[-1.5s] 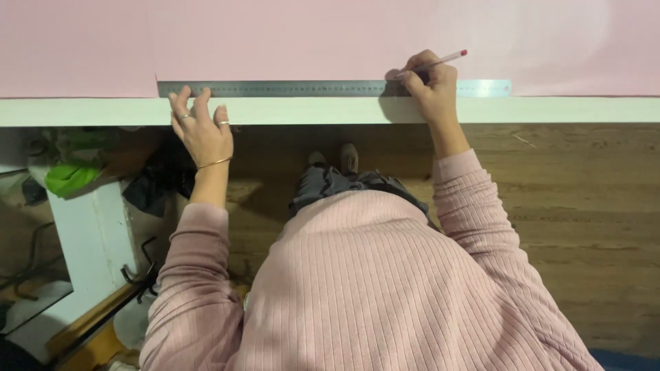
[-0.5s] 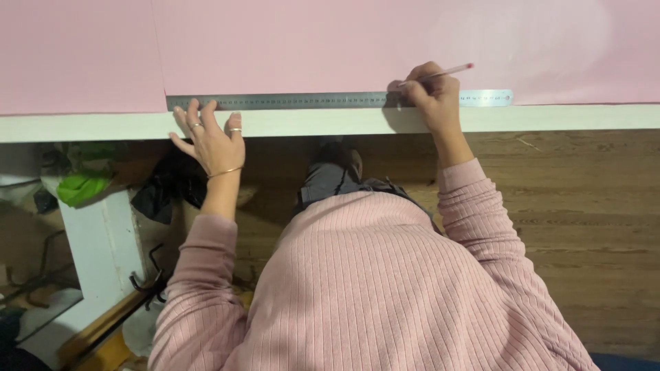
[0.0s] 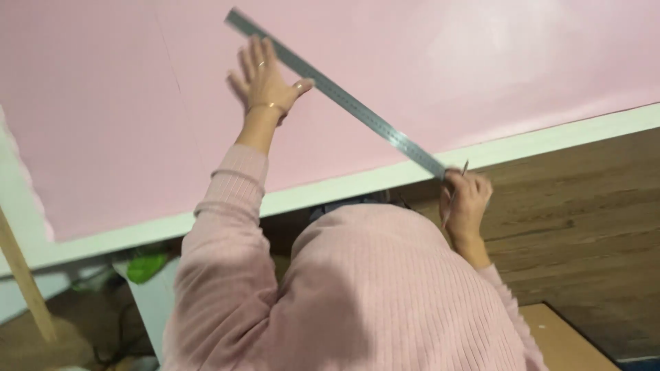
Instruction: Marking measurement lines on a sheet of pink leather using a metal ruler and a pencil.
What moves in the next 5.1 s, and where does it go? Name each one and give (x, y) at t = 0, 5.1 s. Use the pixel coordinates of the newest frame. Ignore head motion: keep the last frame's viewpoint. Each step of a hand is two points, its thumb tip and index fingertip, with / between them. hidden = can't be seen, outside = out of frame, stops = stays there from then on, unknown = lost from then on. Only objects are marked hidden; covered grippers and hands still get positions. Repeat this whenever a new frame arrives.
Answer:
clear pen with red end: (461, 178) (461, 137)
right hand: (442, 183)/(448, 174) (449, 127)/(451, 127)

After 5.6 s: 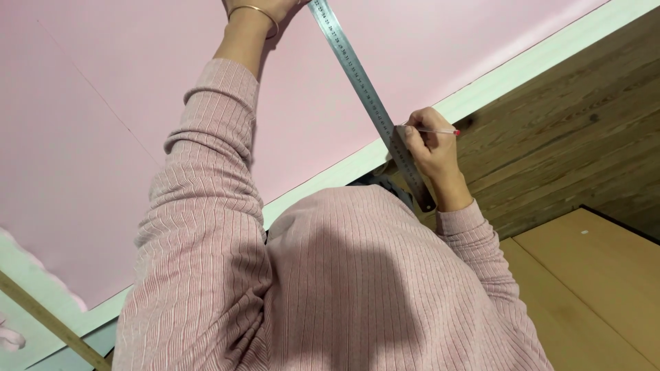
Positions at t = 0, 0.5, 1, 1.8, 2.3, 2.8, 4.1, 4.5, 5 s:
long metal ruler: hidden hidden (326, 74) (327, 85) (345, 89) (426, 68) (397, 125) (394, 126) (392, 130)
clear pen with red end: (429, 130) (406, 105) outside (341, 120) (415, 186) (554, 88) (541, 38) (536, 37) (534, 55)
right hand: (409, 124)/(412, 125) (385, 106)/(389, 104) outside (325, 128)/(323, 101) (417, 194)/(408, 176) (528, 103)/(537, 81) (526, 72)/(515, 55) (519, 75)/(511, 53) (519, 82)/(505, 63)

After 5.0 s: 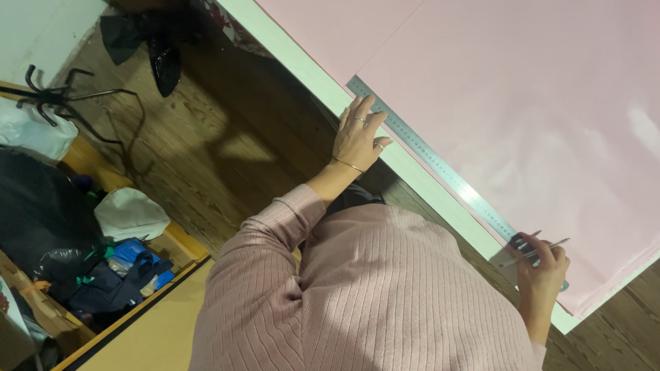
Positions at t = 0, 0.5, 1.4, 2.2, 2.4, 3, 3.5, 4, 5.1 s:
long metal ruler: (454, 181) (466, 175) (466, 158) (451, 154) (451, 156) (451, 157) (453, 156) (459, 162) (468, 185)
clear pen with red end: (536, 253) (596, 292) (529, 218) (549, 218) (553, 209) (540, 207) (542, 207) (543, 239) (513, 273)
left hand: (390, 141)/(384, 113) (393, 119)/(375, 96) (393, 104)/(374, 76) (393, 104)/(373, 76) (392, 105)/(372, 78) (392, 107)/(373, 80) (394, 107)/(373, 79) (387, 104)/(371, 84) (411, 130)/(395, 94)
right hand: (512, 252)/(523, 238) (601, 283)/(605, 265) (517, 205)/(529, 201) (532, 205)/(538, 200) (541, 196)/(541, 189) (524, 195)/(522, 196) (526, 196)/(524, 197) (532, 236)/(538, 225) (490, 264)/(500, 261)

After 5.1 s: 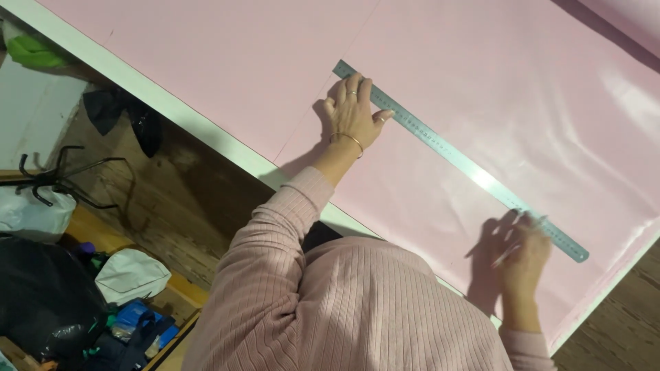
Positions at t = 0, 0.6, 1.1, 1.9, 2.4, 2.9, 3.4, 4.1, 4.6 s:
long metal ruler: (458, 160) (467, 147) (467, 146) (457, 145) (460, 149) (447, 132) stops
clear pen with red end: (521, 240) (572, 220) (606, 241) (589, 246) (584, 247) (566, 216) (546, 162) stops
left hand: (392, 116)/(370, 83) (391, 109)/(362, 78) (391, 109)/(364, 79) (386, 106)/(358, 76) (386, 105)/(358, 75) (371, 87)/(341, 58) (373, 84)/(347, 53) stops
right hand: (496, 235)/(505, 230) (555, 207)/(562, 209) (576, 220)/(608, 228) (560, 225)/(590, 235) (556, 233)/(588, 238) (564, 201)/(553, 190) (527, 155)/(528, 155) stops

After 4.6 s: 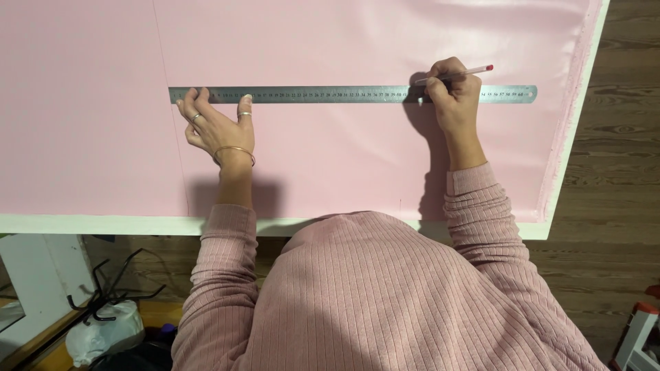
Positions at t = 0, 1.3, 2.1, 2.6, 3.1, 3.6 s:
long metal ruler: (353, 95) (357, 66) (353, 64) (348, 55) (362, 52) (362, 51)
clear pen with red end: (454, 74) (515, 80) (516, 84) (493, 67) (472, 44) (471, 44)
left hand: (249, 100)/(203, 92) (255, 64)/(220, 50) (252, 62)/(214, 49) (237, 54)/(196, 46) (240, 50)/(200, 40) (239, 49)/(199, 37)
right hand: (432, 79)/(430, 81) (489, 77)/(502, 66) (492, 85)/(501, 70) (471, 56)/(471, 51) (447, 43)/(446, 47) (445, 41)/(445, 47)

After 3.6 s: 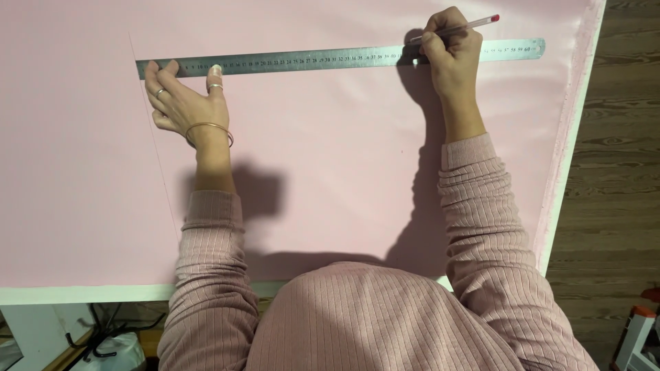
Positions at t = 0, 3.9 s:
long metal ruler: (343, 59) (404, 138)
clear pen with red end: (455, 29) (418, 250)
right hand: (427, 31)/(428, 37) (414, 243)/(415, 236)

